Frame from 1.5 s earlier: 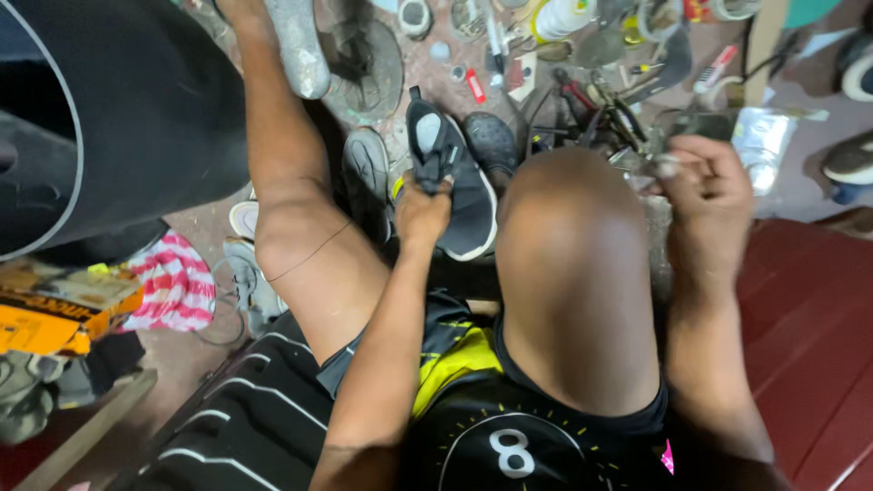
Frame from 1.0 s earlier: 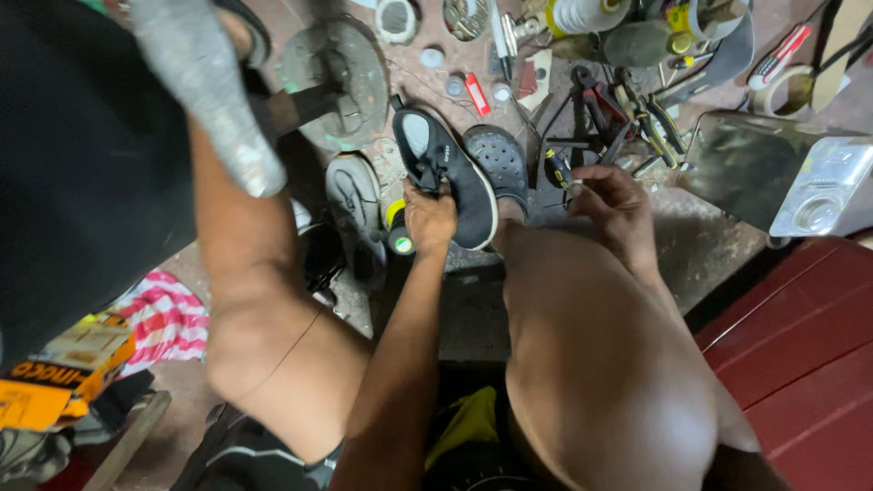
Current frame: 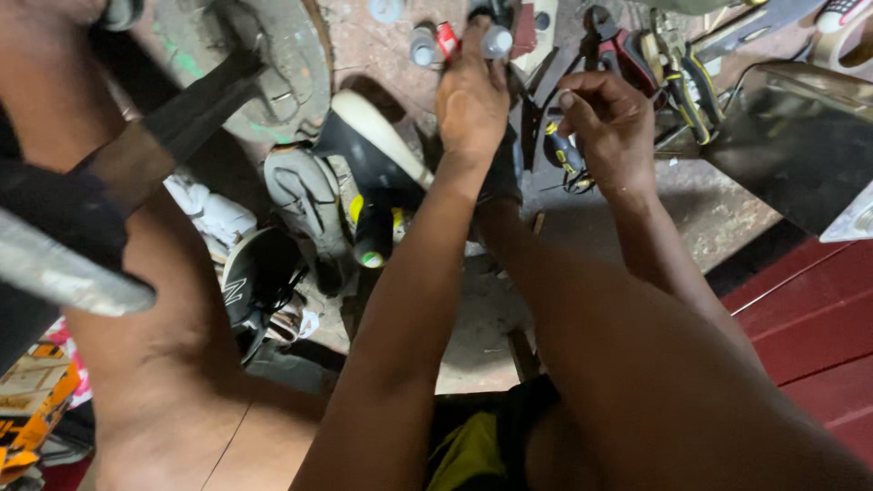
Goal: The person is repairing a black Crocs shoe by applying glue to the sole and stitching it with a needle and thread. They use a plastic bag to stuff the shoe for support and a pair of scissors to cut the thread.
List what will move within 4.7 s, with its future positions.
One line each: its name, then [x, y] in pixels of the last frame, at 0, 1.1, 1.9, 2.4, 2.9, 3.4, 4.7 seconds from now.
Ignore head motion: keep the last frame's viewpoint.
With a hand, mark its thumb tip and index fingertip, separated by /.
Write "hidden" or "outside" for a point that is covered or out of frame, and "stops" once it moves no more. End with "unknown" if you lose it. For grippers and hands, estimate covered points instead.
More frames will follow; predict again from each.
black Crocs shoe with white sole: [379, 147] [379, 147] [379, 147] [379, 147] [379, 147] [379, 147] [333, 483]
small clear plastic bottle: [496, 42] [511, 138] [518, 135] [520, 134] [520, 130] [506, 65] [555, 11]
small white cotton wad: [562, 94] [518, 102] [508, 116] [506, 115] [525, 106] [552, 93] [839, 297]
left hand: [500, 55]/[479, 15] [521, 150]/[488, 135] [514, 144]/[494, 146] [517, 143]/[498, 144] [510, 147]/[491, 122] [495, 85]/[478, 38] [362, 356]/[167, 342]
right hand: [565, 95]/[564, 84] [529, 102]/[524, 99] [524, 118]/[513, 116] [521, 117]/[508, 117] [539, 107]/[532, 101] [564, 96]/[560, 92] [819, 319]/[829, 307]

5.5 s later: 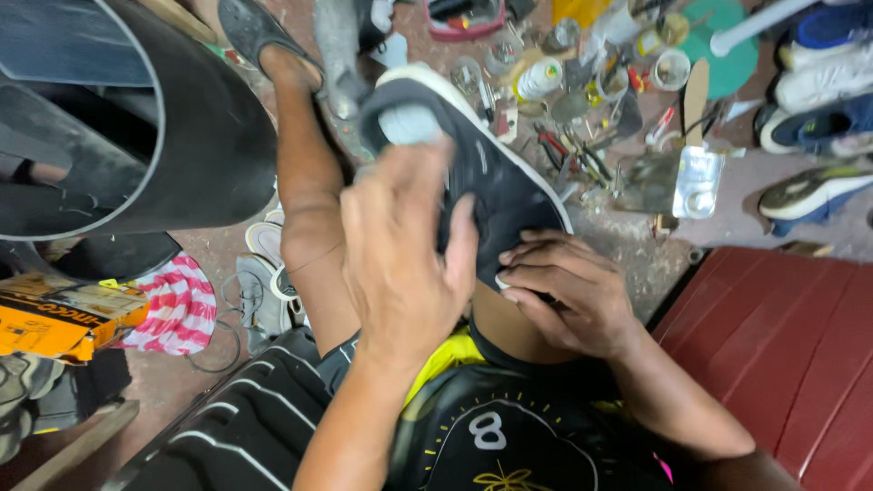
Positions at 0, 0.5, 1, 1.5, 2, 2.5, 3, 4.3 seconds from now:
black Crocs shoe with white sole: [471, 166] [470, 187] [469, 195] [467, 207] [460, 205] [463, 205] [464, 198] [473, 191]
small white cotton wad: [502, 282] [517, 298] [532, 307] [571, 215] [539, 210] [532, 200] hidden [564, 234]
left hand: [471, 217]/[449, 136] [468, 285]/[513, 190] [482, 296]/[530, 206] [506, 285]/[509, 215] [504, 292]/[502, 233] [502, 291]/[505, 239] [503, 288]/[503, 234] [510, 284]/[524, 223]
right hand: [506, 288]/[509, 275] [523, 303]/[525, 294] [534, 314]/[538, 301] [574, 229]/[579, 210] [541, 208]/[547, 204] [543, 208]/[540, 193] [542, 212]/[549, 202] [571, 239]/[577, 233]

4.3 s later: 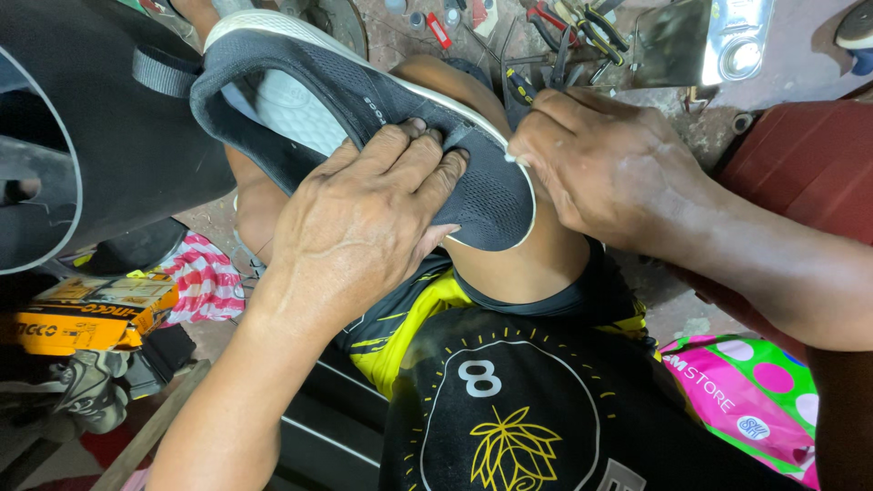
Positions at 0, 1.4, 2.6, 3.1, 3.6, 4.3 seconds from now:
small white cotton wad: [513, 157] [429, 101] [512, 148] [475, 112] [416, 88] [501, 140]
right hand: [523, 162]/[528, 153] [441, 104]/[451, 90] [528, 153]/[526, 149] [483, 113]/[499, 104] [424, 86]/[438, 74] [511, 151]/[519, 138]

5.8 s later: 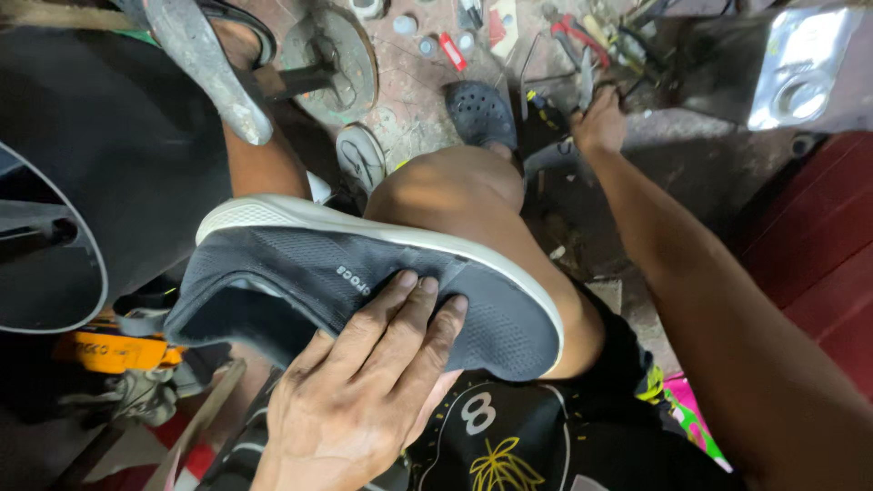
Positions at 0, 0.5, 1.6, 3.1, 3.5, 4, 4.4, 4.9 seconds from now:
black Crocs shoe with white sole: [366, 289] [369, 328] [327, 358] [327, 358] [327, 358] [331, 347] [346, 300] [348, 292]
large metal scissors: [585, 90] [583, 108] [404, 338] [475, 341] [460, 348] [602, 193] [586, 176] [577, 270]
left hand: [443, 368]/[445, 302] [477, 392]/[451, 335] [386, 342]/[371, 314] [317, 360]/[313, 348] [328, 354]/[321, 348] [455, 435]/[408, 367] [417, 372]/[428, 311] [421, 363]/[417, 326]
right hand: [567, 99]/[602, 69] [582, 114]/[560, 115] [435, 367]/[433, 302] [701, 421]/[512, 255] [464, 381]/[529, 288] [551, 236]/[556, 199] [564, 212]/[576, 206] [556, 294]/[500, 288]

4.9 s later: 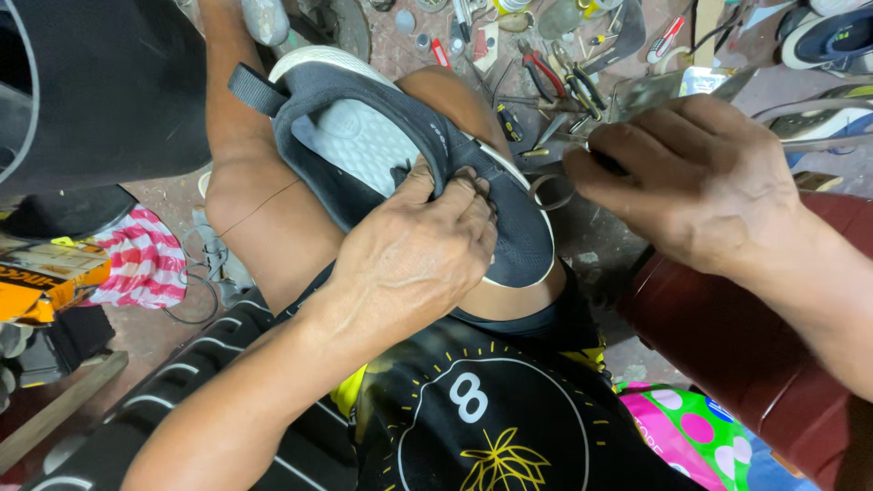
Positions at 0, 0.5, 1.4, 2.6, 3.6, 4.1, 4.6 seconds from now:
black Crocs shoe with white sole: [412, 166] [410, 160] [411, 155] [415, 157] [422, 144] stops
large metal scissors: [641, 157] [627, 145] [621, 155] [606, 160] [598, 172] [592, 183] [591, 178]
left hand: [466, 246]/[469, 213] [473, 253]/[469, 219] [477, 250]/[472, 213] [477, 249]/[472, 225] [481, 245]/[465, 236] [482, 240]/[471, 236] [486, 236]/[477, 224]
right hand: [617, 179]/[580, 159] [597, 179]/[568, 154] [591, 189]/[583, 165] [596, 193]/[573, 171] [580, 209]/[548, 169] [555, 207]/[551, 189] [556, 204]/[544, 180]

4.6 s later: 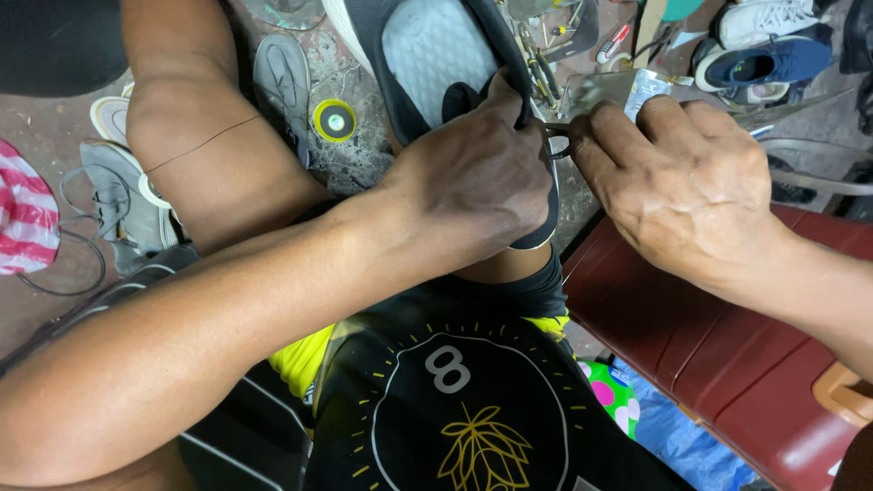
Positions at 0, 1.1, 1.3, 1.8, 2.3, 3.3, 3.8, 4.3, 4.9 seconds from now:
black Crocs shoe with white sole: [454, 89] [461, 86] [453, 85] [459, 85] [457, 85] [458, 89] [462, 90] [471, 83] [472, 84]
large metal scissors: [641, 139] [649, 142] [641, 133] [651, 146] [650, 135] [620, 130] [649, 154] [651, 164] [650, 150]
left hand: [511, 197]/[497, 186] [513, 196]/[495, 191] [509, 194]/[492, 191] [513, 192]/[497, 188] [510, 195]/[489, 195] [509, 182]/[496, 178] [507, 183]/[493, 179] [515, 177]/[497, 179] [523, 181]/[499, 180]
right hand: [600, 164]/[590, 140] [610, 169]/[593, 136] [610, 161]/[592, 128] [613, 170]/[592, 136] [615, 165]/[595, 132] [634, 162]/[648, 137] [622, 166]/[635, 141] [620, 165]/[627, 154] [613, 161]/[623, 148]

